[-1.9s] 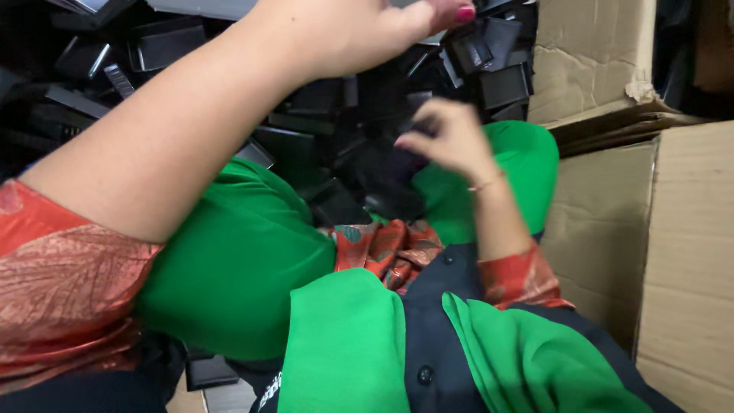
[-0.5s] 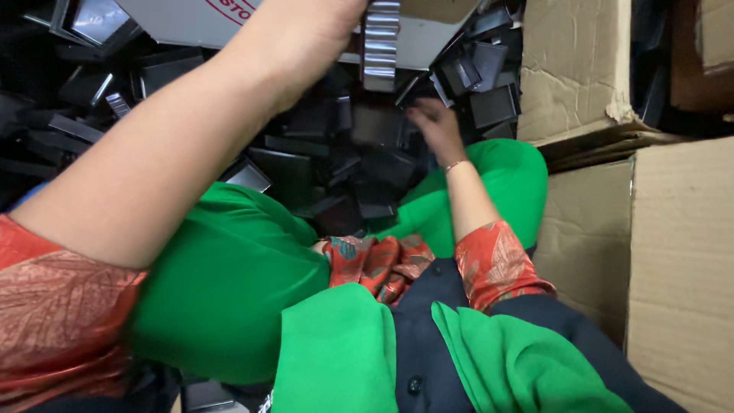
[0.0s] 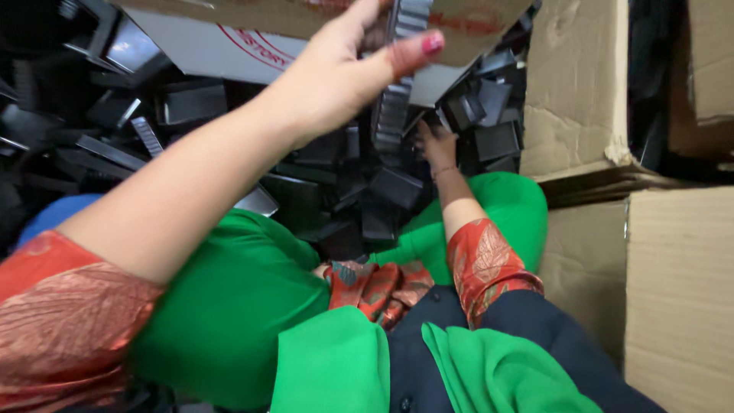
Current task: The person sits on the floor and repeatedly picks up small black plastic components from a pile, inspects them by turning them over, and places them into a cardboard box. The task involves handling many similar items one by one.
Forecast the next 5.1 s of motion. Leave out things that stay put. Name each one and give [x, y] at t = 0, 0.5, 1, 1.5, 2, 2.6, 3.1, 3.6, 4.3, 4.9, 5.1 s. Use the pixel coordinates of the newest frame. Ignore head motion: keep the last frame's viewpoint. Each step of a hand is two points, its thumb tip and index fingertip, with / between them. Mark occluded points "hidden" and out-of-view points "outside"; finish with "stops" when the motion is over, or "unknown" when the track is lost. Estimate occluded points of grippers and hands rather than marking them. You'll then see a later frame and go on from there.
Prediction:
black ribbed plastic case half: [399, 71] [409, 84] [459, 91] [486, 100] [490, 101] [490, 100] [485, 115] hidden hidden hidden hidden
black plastic case cover: hidden [448, 123] [495, 83] [517, 99] [534, 101] [522, 100] [505, 123] hidden hidden hidden hidden
black ribbed plastic case half: hidden hidden hidden hidden hidden hidden hidden hidden [425, 129] [403, 95] [406, 89]
left hand: [428, 50]/[427, 8] [441, 71]/[421, 1] [494, 78]/outside [512, 141]/[509, 10] [509, 161]/[515, 20] [506, 152]/[504, 16] [520, 120]/[492, 19] outside [437, 86]/[444, 25] [423, 125]/[410, 54] [422, 127]/[419, 66]
right hand: [414, 109]/[413, 115] [443, 127]/[446, 129] [489, 108]/[528, 43] [505, 145]/[538, 76] [509, 160]/[554, 98] [510, 160]/[545, 94] [466, 147]/[507, 112] [393, 166]/[410, 124] [399, 184]/[422, 122] [408, 238]/[382, 183] [452, 129]/[478, 100]

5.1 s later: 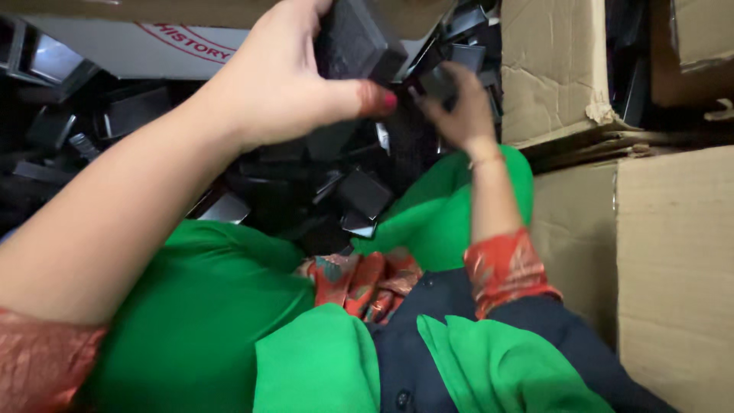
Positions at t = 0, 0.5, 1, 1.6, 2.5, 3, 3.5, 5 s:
black ribbed plastic case half: [353, 63] [368, 81] [347, 63] [371, 90] [403, 81] hidden hidden hidden
black plastic case cover: hidden hidden [423, 92] [444, 63] [436, 87] hidden hidden hidden
left hand: [376, 106]/[367, 34] [382, 136]/[389, 6] [372, 114]/outside [399, 108]/[367, 16] [429, 110]/outside unknown
right hand: [422, 98]/[446, 62] [415, 100]/[423, 76] [414, 106]/[421, 100] [432, 118]/[446, 78] [404, 140]/[445, 91] [501, 94]/[539, 53] [367, 126]/[377, 107] [394, 143]/[386, 117]

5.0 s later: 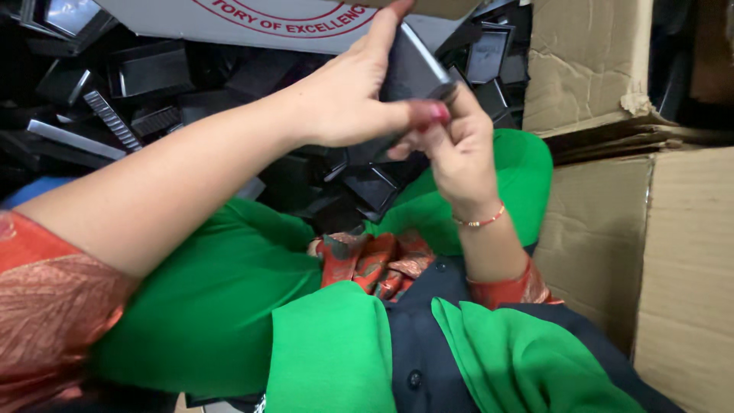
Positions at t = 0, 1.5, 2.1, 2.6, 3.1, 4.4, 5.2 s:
black ribbed plastic case half: [407, 86] [405, 77] [419, 61] hidden hidden hidden hidden
black plastic case cover: hidden [468, 98] [443, 72] hidden hidden hidden hidden
black ribbed plastic case half: hidden hidden hidden hidden hidden [406, 57] [364, 40]
left hand: [423, 120]/[409, 10] [445, 94]/[424, 10] [465, 100]/outside unknown
right hand: [420, 124]/[413, 96] [448, 139]/[507, 42] [412, 131]/[462, 90] [487, 92]/[511, 59] [384, 132]/[386, 123] [440, 113]/[440, 91] [446, 61]/[463, 42]

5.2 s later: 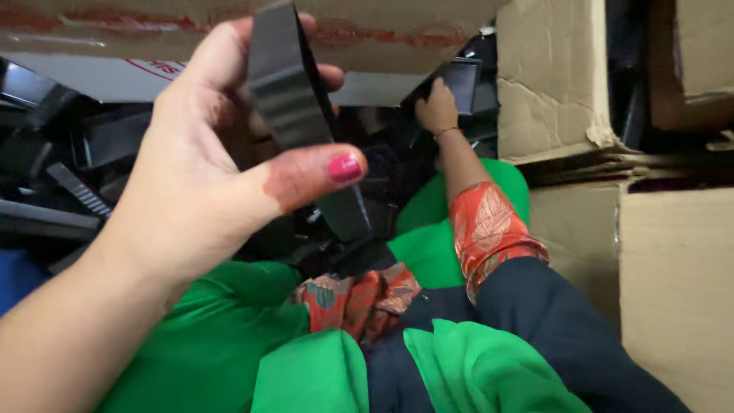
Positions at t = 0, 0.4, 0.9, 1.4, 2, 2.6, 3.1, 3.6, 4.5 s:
black ribbed plastic case half: [304, 120] [315, 119] [362, 114] [320, 107] [321, 82] [383, 98] hidden hidden hidden
black plastic case cover: hidden hidden hidden [386, 133] [411, 104] [406, 95] hidden hidden hidden
left hand: [350, 181]/[313, 33] [355, 199]/[323, 45] [394, 146]/[366, 66] [347, 88]/[322, 63] [350, 115]/[325, 9] [415, 131]/outside unknown
right hand: [411, 88]/[426, 68] [413, 55]/[462, 49] [432, 143]/[431, 127] [402, 135]/[369, 125] [422, 143]/[433, 87] [386, 152]/[418, 103] [397, 111]/[397, 97] [386, 172]/[404, 154] [349, 226]/[329, 179]

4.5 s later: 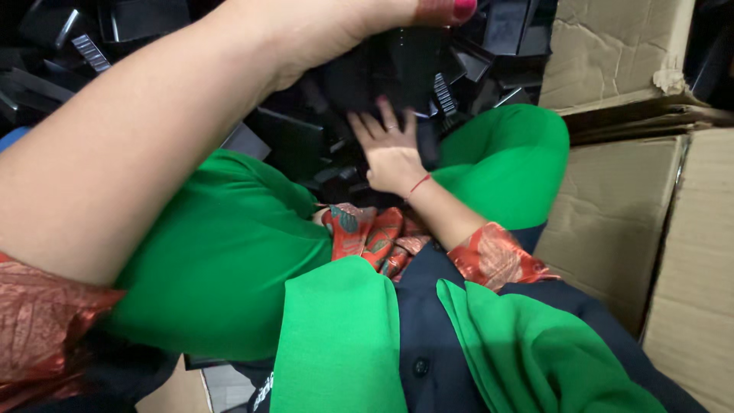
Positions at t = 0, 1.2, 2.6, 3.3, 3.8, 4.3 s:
black ribbed plastic case half: [407, 46] outside hidden hidden hidden hidden
black ribbed plastic case half: hidden hidden hidden [501, 17] outside [381, 6]
left hand: [450, 13]/[439, 22] [484, 52]/outside [418, 14]/[382, 15] [490, 94]/outside [417, 60]/outside [417, 33]/outside
right hand: [371, 171]/[358, 117] [492, 62]/outside [400, 90]/[395, 63] [471, 56]/[444, 30] [366, 81]/[378, 53] [457, 78]/[465, 52]

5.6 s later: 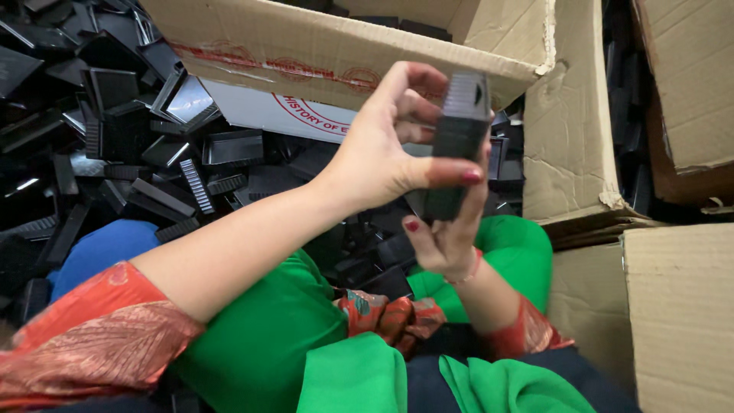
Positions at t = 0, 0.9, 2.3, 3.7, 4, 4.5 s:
black ribbed plastic case half: hidden hidden [442, 130] [409, 147] [434, 162] [445, 153]
right hand: [427, 215]/[492, 154] [487, 162]/[492, 153] [458, 179]/[432, 180] [471, 180]/[488, 131] [459, 185]/[454, 126] [471, 204]/[488, 138]

